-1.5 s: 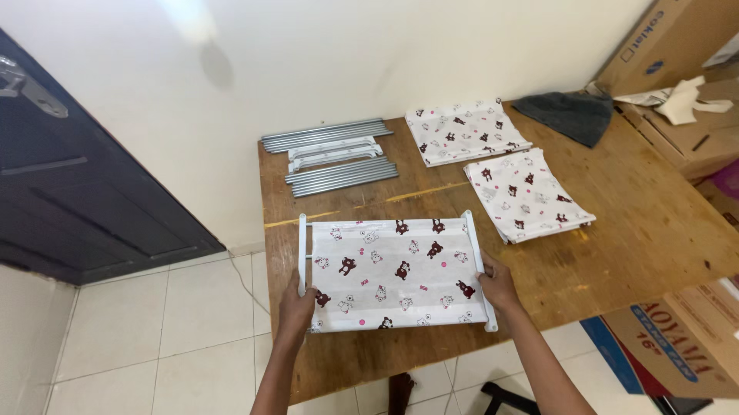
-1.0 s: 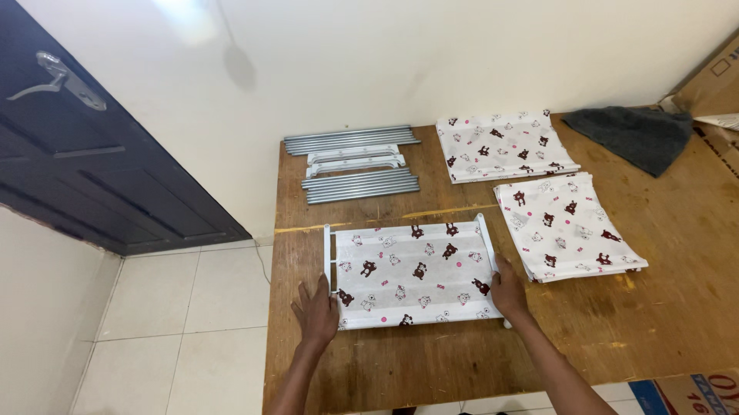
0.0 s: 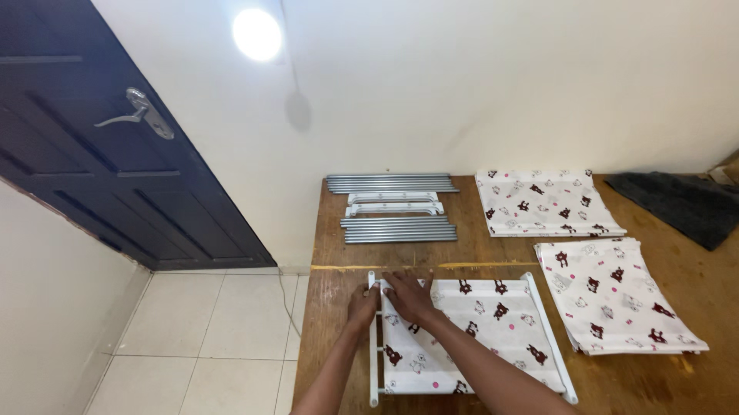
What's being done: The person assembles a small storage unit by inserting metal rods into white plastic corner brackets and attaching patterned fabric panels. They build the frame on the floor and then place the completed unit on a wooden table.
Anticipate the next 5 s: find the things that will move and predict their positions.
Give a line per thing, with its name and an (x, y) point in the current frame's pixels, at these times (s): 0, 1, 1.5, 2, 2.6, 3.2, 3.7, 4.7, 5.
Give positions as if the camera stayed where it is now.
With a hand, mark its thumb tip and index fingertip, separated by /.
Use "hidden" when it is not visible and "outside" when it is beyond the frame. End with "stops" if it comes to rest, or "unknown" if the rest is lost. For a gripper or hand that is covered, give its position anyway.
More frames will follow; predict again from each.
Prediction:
white plastic side bracket: (373, 338) (377, 340) (380, 327) (378, 325) (377, 329) (371, 318) (388, 318) (420, 263) (411, 264)
bear-patterned fabric panel: (468, 335) (467, 340) (473, 331) (470, 331) (469, 335) (475, 330) (494, 320) (517, 279) (516, 281)
left hand: (376, 286)/(373, 287) (389, 277)/(386, 281) (373, 297)/(375, 296) (376, 302)/(382, 308) (385, 303)/(383, 310) (381, 297)/(376, 296) (387, 326)/(382, 314) (422, 307)/(421, 304) (417, 309)/(413, 312)
right hand: (385, 289)/(385, 274) (391, 282)/(388, 281) (395, 281)/(393, 274) (386, 311)/(384, 301) (388, 308)/(386, 300) (393, 306)/(392, 298) (404, 372)/(408, 362) (432, 310)/(428, 302) (433, 309)/(431, 301)

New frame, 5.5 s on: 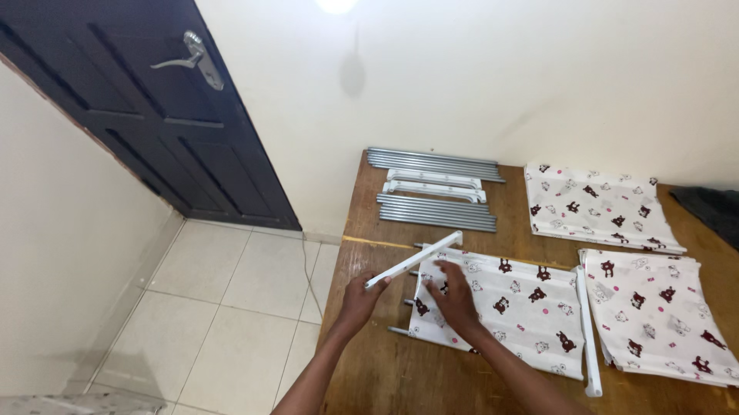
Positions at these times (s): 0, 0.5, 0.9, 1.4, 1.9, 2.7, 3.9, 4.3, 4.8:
white plastic side bracket: (413, 259) (386, 228) (395, 204) (398, 186) (403, 184) stops
white plastic side bracket: (587, 329) (587, 329) (587, 329) (587, 329) (587, 329) (522, 339) (548, 339) stops
bear-patterned fabric panel: (499, 311) (499, 311) (499, 311) (499, 311) (499, 311) (424, 308) (393, 292) (363, 282) (297, 266)
long metal rod: hidden hidden hidden hidden hidden (509, 284) (462, 267) stops
long metal rod: hidden hidden hidden hidden hidden (512, 315) (483, 291) stops
long metal rod: hidden hidden hidden hidden hidden (484, 344) (352, 326) stops
left hand: (389, 277)/(384, 285) (345, 224)/(336, 223) (348, 199)/(351, 198) (361, 190)/(352, 186) (353, 265)/(351, 265) (355, 293)/(347, 291) (329, 288)/(320, 279) (301, 281)/(294, 276) (235, 270)/(234, 264)
right hand: (426, 282)/(436, 263) (448, 239)/(451, 235) (449, 225)/(454, 218) (446, 206)/(454, 194) (499, 299)/(504, 286) (522, 346)/(532, 332) (474, 321)/(478, 301) (466, 315)/(480, 301) (471, 314)/(483, 297)

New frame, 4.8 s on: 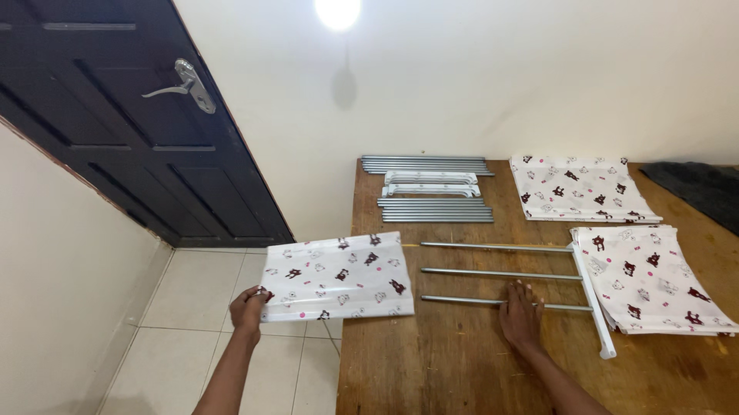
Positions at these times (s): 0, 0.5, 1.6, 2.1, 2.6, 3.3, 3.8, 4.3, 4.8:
bear-patterned fabric panel: (337, 278) (357, 264) (468, 300) (524, 305) (614, 271) (632, 246) (619, 219) (604, 192) (602, 190)
long metal rod: hidden hidden (454, 336) (425, 322) (443, 301) (449, 317) (425, 333) stops
left hand: (264, 294)/(260, 288) (288, 279)/(284, 271) (375, 325)/(385, 299) (363, 317)/(374, 306) (371, 308)/(380, 299) (401, 309)/(407, 290) (522, 222)/(518, 223) (536, 218)/(522, 210) (520, 228)/(523, 218)
right hand: (505, 300)/(511, 282) (464, 254)/(446, 263) (531, 303)/(534, 283) (591, 303)/(600, 285) (701, 262)/(712, 243) (720, 254)/(733, 229) (677, 218)/(679, 205) (650, 209)/(661, 195) (648, 216)/(654, 207)

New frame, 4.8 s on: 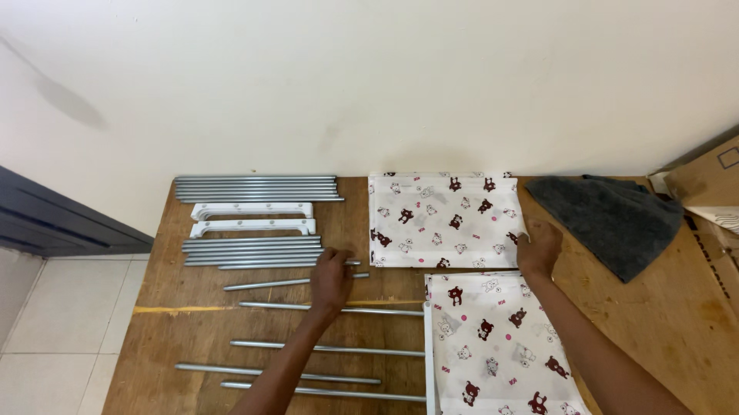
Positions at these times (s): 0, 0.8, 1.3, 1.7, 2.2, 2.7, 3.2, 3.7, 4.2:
long metal rod: (278, 373) (278, 373) (278, 373) (278, 373) (316, 342) (284, 309) (279, 210) (293, 189) (279, 178)
short metal rod: (296, 281) (305, 281) (284, 275) (282, 274) (275, 264) stops
short metal rod: (289, 265) (294, 266) (284, 270) (282, 269) (274, 259) stops
left hand: (348, 268)/(352, 255) (244, 292)/(248, 286) (221, 281)/(202, 272) (218, 281)/(208, 270) (217, 360)/(218, 343) (176, 316)/(180, 309) (192, 213)/(189, 203) (207, 183)/(202, 179) (196, 189)/(188, 177)
right hand: (523, 235)/(531, 223) (364, 275)/(361, 260) (360, 264)/(360, 259) (362, 267)/(362, 253) (362, 346)/(358, 343) (342, 329)/(346, 323) (346, 210)/(346, 203) (366, 179)/(377, 165) (386, 194)/(389, 183)

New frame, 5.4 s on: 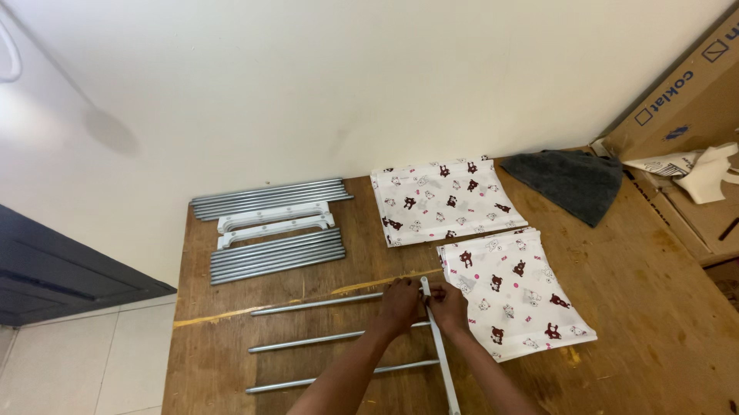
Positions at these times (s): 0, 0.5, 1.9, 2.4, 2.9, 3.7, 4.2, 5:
white plastic side bracket: (440, 346) (435, 342) (451, 304) (451, 304) (451, 304) (429, 313) (381, 283) (380, 283)
long metal rod: (336, 301) (327, 290) (323, 218) (297, 194) (291, 182) (271, 187) stops
long metal rod: (339, 337) (339, 337) (339, 337) (339, 337) (337, 328) (332, 314) (287, 301) (282, 290)
long metal rod: (343, 377) (343, 377) (343, 377) (343, 377) (343, 377) (343, 377) (294, 333) (293, 325)
left hand: (419, 303)/(416, 289) (415, 292)/(413, 293) (242, 241)/(218, 220) (209, 213)/(212, 215) (216, 193)/(210, 201) (362, 323)/(359, 307) (332, 283)/(336, 267) (375, 282)/(366, 270)
right hand: (426, 297)/(427, 289) (421, 297)/(423, 291) (417, 195)/(425, 201) (382, 190)/(382, 183) (374, 186)/(378, 175) (423, 314)/(434, 310) (381, 290)/(381, 273) (377, 289)/(378, 275)

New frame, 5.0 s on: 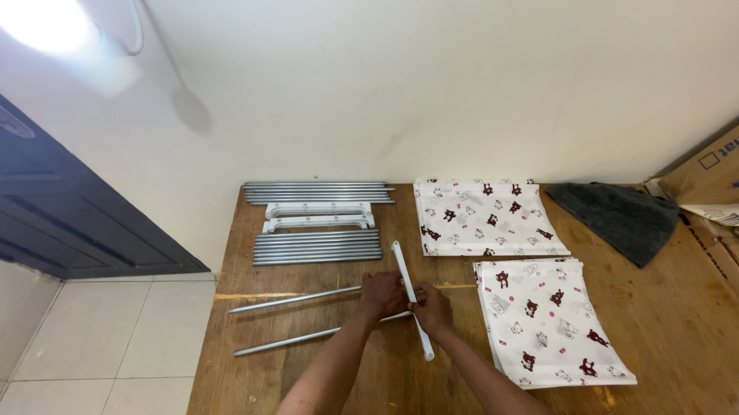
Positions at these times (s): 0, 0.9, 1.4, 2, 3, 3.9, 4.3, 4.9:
white plastic side bracket: (412, 300) (418, 301) (434, 297) (434, 297) (434, 297) (435, 297) (431, 301) (435, 296)
long metal rod: (318, 295) (302, 278) (314, 241) (341, 249) (326, 197) (333, 210) stops
long metal rod: (324, 333) (331, 333) (353, 328) (353, 328) (353, 328) (350, 330) (346, 334) (329, 316)
left hand: (408, 299)/(399, 285) (399, 266)/(384, 273) (387, 262)/(394, 245) (249, 239)/(247, 243) (247, 205)/(258, 217) (346, 332)/(343, 316) (394, 329)/(398, 318) (426, 317)/(427, 316)
right hand: (410, 305)/(412, 291) (419, 305)/(423, 290) (410, 255)/(403, 257) (434, 220)/(431, 216) (402, 206)/(404, 200) (434, 316)/(437, 306) (433, 318)/(433, 308) (439, 315)/(434, 305)

